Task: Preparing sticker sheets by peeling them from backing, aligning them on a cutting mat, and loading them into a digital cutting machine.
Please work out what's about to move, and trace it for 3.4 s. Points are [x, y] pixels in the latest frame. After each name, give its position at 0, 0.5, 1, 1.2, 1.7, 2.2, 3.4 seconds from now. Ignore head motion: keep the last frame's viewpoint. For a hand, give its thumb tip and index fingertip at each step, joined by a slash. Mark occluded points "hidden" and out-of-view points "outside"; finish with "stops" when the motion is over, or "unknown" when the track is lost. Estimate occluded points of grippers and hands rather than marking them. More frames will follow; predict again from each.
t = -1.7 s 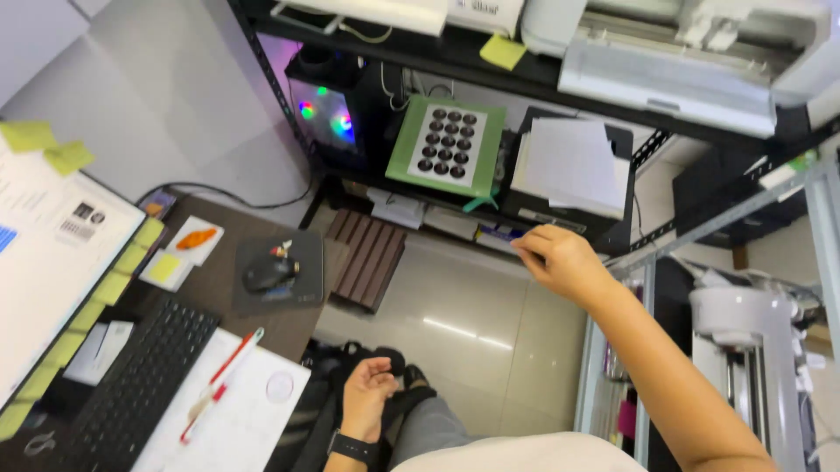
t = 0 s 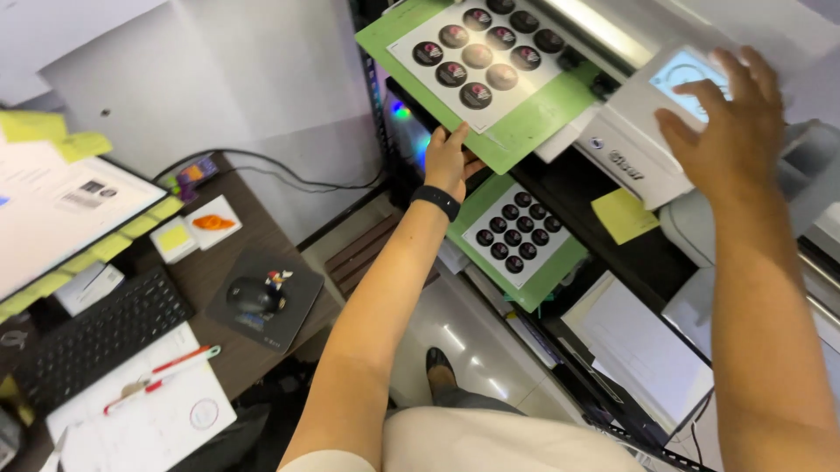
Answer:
green cutting mat: [488, 59] [442, 88] [295, 222] [207, 376] [128, 395] [124, 403] [143, 366]
sheet of round black stickers: [483, 55] [439, 86] [286, 222] [198, 376] [126, 394] [123, 398] [131, 367]
green cutting mat: [517, 236] [517, 236] [517, 236] [517, 236] [518, 229] [517, 239] [288, 206]
sheet of round black stickers: [517, 233] [517, 233] [517, 233] [517, 233] [518, 227] [517, 236] [296, 204]
left hand: [464, 124]/[447, 123] [414, 168]/[397, 146] [255, 376]/[233, 352] outside/[203, 471] [205, 431]/[203, 441] [233, 428]/[233, 435] [280, 333]/[257, 295]

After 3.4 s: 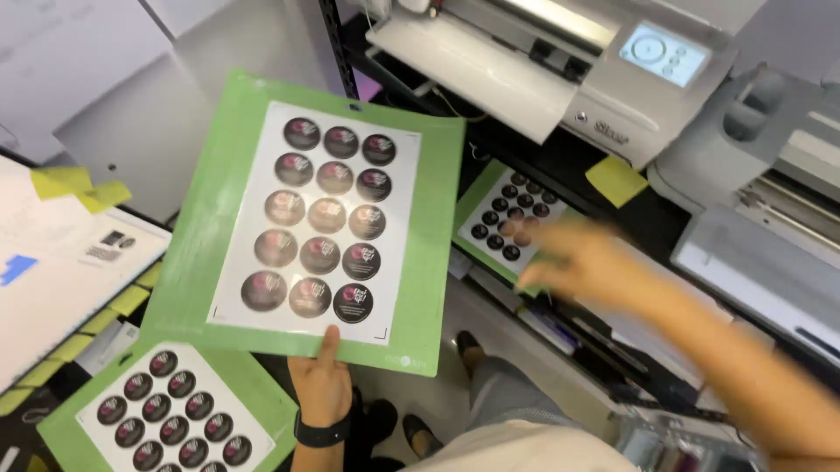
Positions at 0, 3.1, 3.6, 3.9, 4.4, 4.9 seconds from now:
green cutting mat: [315, 220] [442, 139] [443, 137] [445, 136] [439, 134] [505, 43]
sheet of round black stickers: [322, 218] [437, 126] [438, 124] [440, 123] [438, 121] [500, 31]
translucent cutting machine lid: [545, 20] [545, 20] [545, 20] [545, 20] [560, 24] outside
left hand: [336, 329]/[305, 301] [458, 52]/[399, 29] [460, 49]/[401, 26] [462, 46]/[402, 25] [456, 43]/[398, 13] [379, 157]/[354, 139]

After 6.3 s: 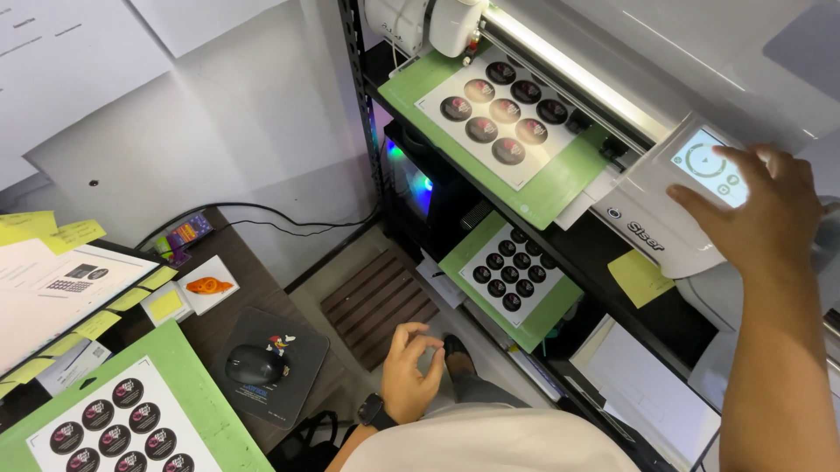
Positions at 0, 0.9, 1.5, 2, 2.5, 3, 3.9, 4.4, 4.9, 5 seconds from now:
left hand: [438, 351]/[441, 349] [443, 346]/[446, 347] [448, 348]/[449, 347] [451, 344]/[452, 343] [450, 343]/[452, 343] [454, 344]/[456, 343] [455, 342]/[457, 341] [457, 338]/[459, 338] [416, 355]/[417, 351] [375, 376]/[372, 367]
right hand: [674, 195]/[715, 154] [674, 193]/[726, 146] [675, 198]/[699, 175] [674, 197]/[718, 163] [675, 193]/[718, 174] [675, 194]/[726, 168] [674, 194]/[739, 152] [673, 195]/[735, 151] [665, 212]/[724, 148] [614, 235]/[702, 166]

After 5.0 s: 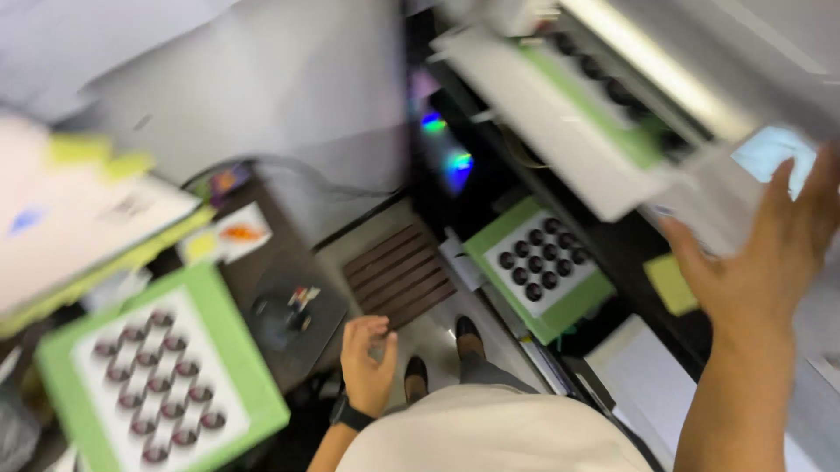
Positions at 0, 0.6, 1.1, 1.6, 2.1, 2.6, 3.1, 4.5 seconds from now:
green cutting mat: [160, 387] [160, 387] [155, 376] [191, 362] [228, 308] [213, 314] [126, 367] hidden
sheet of round black stickers: [157, 385] [157, 385] [146, 376] [185, 362] [226, 304] [228, 313] [145, 358] outside
white printed paper: hidden outside outside outside outside [11, 470] outside hidden
left hand: [390, 339]/[388, 330] [238, 461]/[240, 456] [195, 431]/[193, 420] [227, 444]/[235, 430] outside outside/[16, 466] [106, 458]/[145, 429] unknown
right hand: [659, 226]/[773, 161] [395, 344]/[362, 304] [372, 407]/[341, 397] [279, 349]/[283, 337] [312, 328]/[306, 312] [288, 358]/[276, 334] [213, 401]/[204, 366] outside

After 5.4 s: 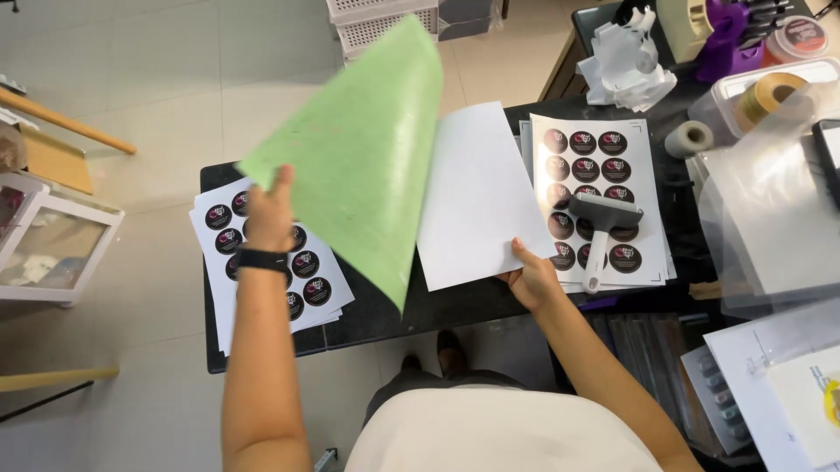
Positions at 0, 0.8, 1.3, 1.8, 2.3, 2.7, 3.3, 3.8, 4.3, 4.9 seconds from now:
green cutting mat: [361, 157] [328, 217] [420, 220] stops
sheet of round black stickers: [479, 197] outside outside outside stops
left hand: [294, 166]/[280, 186] [256, 285]/[243, 263] [388, 322]/[376, 312] [376, 338]/[352, 312] [478, 296]/[480, 290] [553, 246]/[564, 237] [547, 242]/[543, 239] [553, 229]/[555, 220] [540, 234]/[540, 218] [561, 227]/[552, 232]
right hand: [518, 243]/[513, 236] outside [775, 432]/[832, 386] [536, 271]/[560, 247] [560, 271]/[566, 257] [573, 263]/[579, 247] [566, 262]/[580, 246] [561, 268]/[574, 251] [563, 263]/[575, 246] [589, 248]/[616, 219]

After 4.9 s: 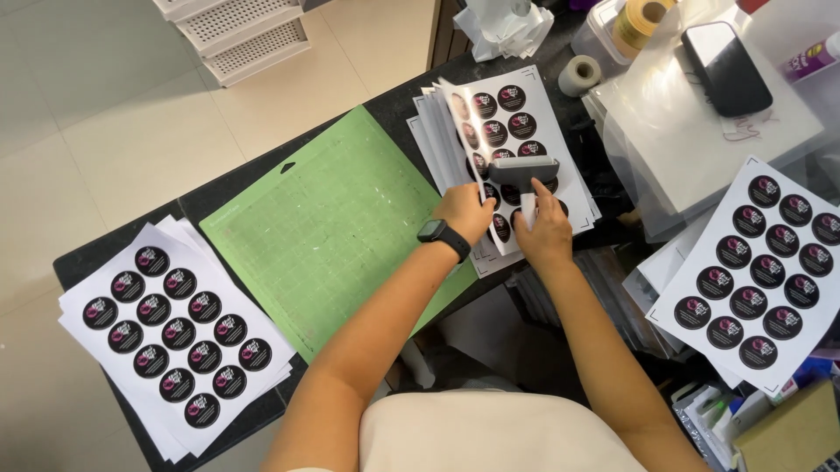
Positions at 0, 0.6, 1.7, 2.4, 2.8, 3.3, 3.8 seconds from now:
sheet of round black stickers: [499, 157] [355, 198] [341, 237] stops
grey hand roller with white handle: [525, 181] [547, 170] [540, 177] stops
left hand: [488, 205]/[481, 211] [332, 260]/[316, 238] [346, 333]/[345, 325] [350, 344]/[344, 332] [351, 345]/[345, 331] [352, 343]/[347, 331] [352, 342]/[346, 314]
right hand: [520, 215]/[537, 180] [531, 200]/[543, 173] [443, 260]/[446, 257] [440, 263]/[445, 260] [440, 262]/[445, 258] [441, 262]/[445, 258] [441, 265]/[440, 252]

